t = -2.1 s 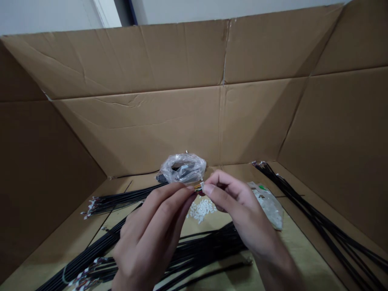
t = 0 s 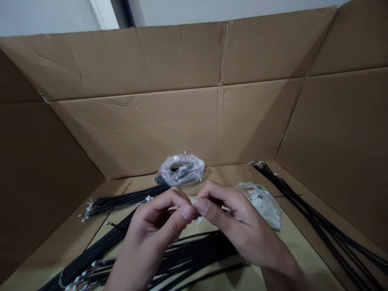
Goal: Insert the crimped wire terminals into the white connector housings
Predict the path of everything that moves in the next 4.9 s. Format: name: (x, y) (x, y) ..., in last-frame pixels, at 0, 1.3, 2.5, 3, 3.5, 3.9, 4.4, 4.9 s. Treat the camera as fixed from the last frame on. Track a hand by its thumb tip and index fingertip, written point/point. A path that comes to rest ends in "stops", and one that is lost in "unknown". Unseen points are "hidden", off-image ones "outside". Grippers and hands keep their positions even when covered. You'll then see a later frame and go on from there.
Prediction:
black cable with white connector: (194, 210) (189, 206) (184, 204) (186, 203) (185, 205) (183, 199) (195, 206) (194, 210)
left hand: (197, 200)/(188, 226) (194, 205)/(192, 209) (184, 203)/(190, 203) (181, 207)/(187, 207) (183, 207)/(190, 207) (181, 201)/(184, 192) (191, 205)/(184, 191) (209, 207)/(192, 191)
right hand: (192, 199)/(200, 224) (193, 194)/(199, 217) (195, 190)/(206, 218) (198, 186)/(206, 214) (200, 185)/(207, 213) (197, 182)/(186, 189) (188, 192)/(167, 173) (187, 201)/(168, 171)

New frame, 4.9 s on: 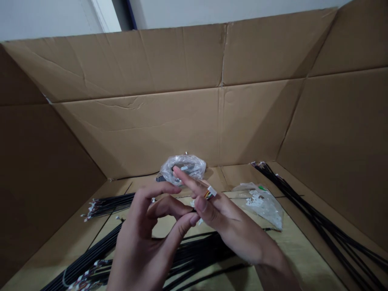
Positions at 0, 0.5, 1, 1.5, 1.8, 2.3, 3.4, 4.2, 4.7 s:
left hand: (209, 206)/(193, 190) (192, 213)/(188, 197) (191, 212)/(187, 198) (190, 214)/(183, 197) (190, 209)/(181, 188) (190, 211)/(184, 189) (190, 212)/(184, 192) (188, 211)/(182, 192) (192, 210)/(185, 190)
right hand: (187, 200)/(170, 171) (196, 188)/(169, 174) (196, 194)/(178, 165) (201, 191)/(175, 171) (195, 201)/(174, 179) (189, 199)/(172, 174) (192, 196)/(171, 175) (190, 196)/(168, 175) (200, 177)/(168, 179)

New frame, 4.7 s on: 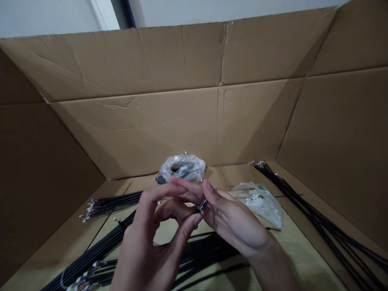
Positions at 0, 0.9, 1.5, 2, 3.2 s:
black cable with white connector: (198, 209) (196, 210) (203, 204) (203, 210) (153, 176)
left hand: (193, 211)/(186, 191) (194, 211)/(184, 188) (191, 212)/(183, 191) (199, 213)/(192, 190) (159, 177)/(136, 169)
right hand: (200, 178)/(169, 180) (218, 171)/(177, 176) (187, 194)/(158, 186) (202, 181)/(170, 174) (201, 184)/(184, 196)

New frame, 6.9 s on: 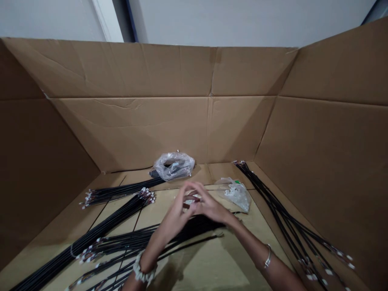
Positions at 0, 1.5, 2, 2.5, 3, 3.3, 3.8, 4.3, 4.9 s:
small white connector housing: hidden (215, 168) (256, 164) (261, 176) (223, 180) (219, 181) (215, 180) (210, 183) (208, 183)
left hand: (195, 199)/(193, 187) (215, 209)/(213, 203) (227, 214)/(224, 206) (208, 179)/(208, 181) (188, 187)/(194, 189) (191, 188)/(197, 189) (193, 189)/(193, 186) (197, 188)/(200, 187) (196, 190)/(200, 186)
right hand: (185, 211)/(181, 191) (213, 164)/(212, 163) (248, 166)/(254, 161) (251, 177)/(258, 174) (216, 183)/(218, 178) (211, 184)/(214, 181) (209, 184)/(211, 181) (202, 186)/(204, 183) (202, 185)/(204, 184)

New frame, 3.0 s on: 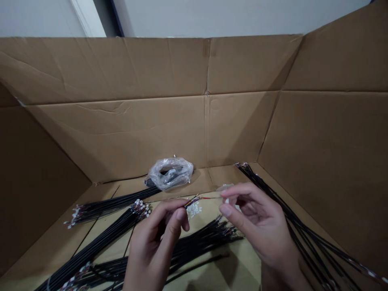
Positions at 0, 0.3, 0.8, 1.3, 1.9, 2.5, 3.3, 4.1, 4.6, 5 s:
black cable with crimped colored wires: (184, 208) (187, 210) (188, 211) (191, 213) (191, 212) (190, 210) (190, 209) (186, 214) stops
small white connector housing: (226, 201) (221, 204) (216, 202) (209, 207) (206, 206) (205, 205) (203, 204) (204, 203) (201, 205) (201, 205)
left hand: (181, 211)/(190, 213) (185, 213)/(193, 214) (187, 216)/(187, 210) (192, 215)/(196, 213) (191, 216)/(197, 211) (188, 214)/(195, 210) (190, 214)/(196, 210) (192, 211)/(199, 212) (192, 213)/(198, 210) (190, 211)/(198, 213)
right hand: (217, 205)/(220, 200) (210, 208)/(214, 205) (208, 207)/(210, 204) (199, 211)/(201, 208) (198, 209)/(201, 208) (197, 209)/(201, 207) (195, 208)/(199, 211) (198, 204)/(198, 206) (194, 206)/(198, 209) (194, 206)/(194, 207)

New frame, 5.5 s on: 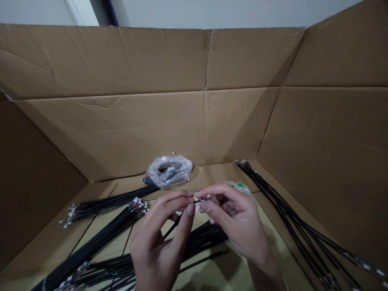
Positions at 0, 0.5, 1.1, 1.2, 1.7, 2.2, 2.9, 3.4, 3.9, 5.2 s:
black cable with crimped colored wires: (182, 213) (182, 215) (183, 216) (182, 216) (181, 219) (182, 218) (177, 221) (170, 228) (171, 228) (183, 222)
small white connector housing: (202, 201) (202, 200) (200, 202) (200, 202) (199, 202) (194, 202) (187, 207) (188, 200) (190, 197) hidden
left hand: (188, 207)/(197, 209) (187, 205)/(196, 207) (187, 207)/(197, 207) (187, 206)/(197, 205) (183, 211)/(193, 207) (184, 212)/(193, 219) (188, 213)/(181, 225) (187, 205)/(186, 226) (187, 203)/(187, 224) (189, 219)/(194, 201)
right hand: (195, 203)/(195, 201) (195, 201)/(196, 203) (193, 201)/(196, 202) (193, 202)/(196, 203) (195, 202)/(197, 203) (189, 204)/(194, 203) (177, 212)/(185, 207) (184, 199)/(187, 198) (186, 198)/(187, 197) (187, 209)/(180, 207)

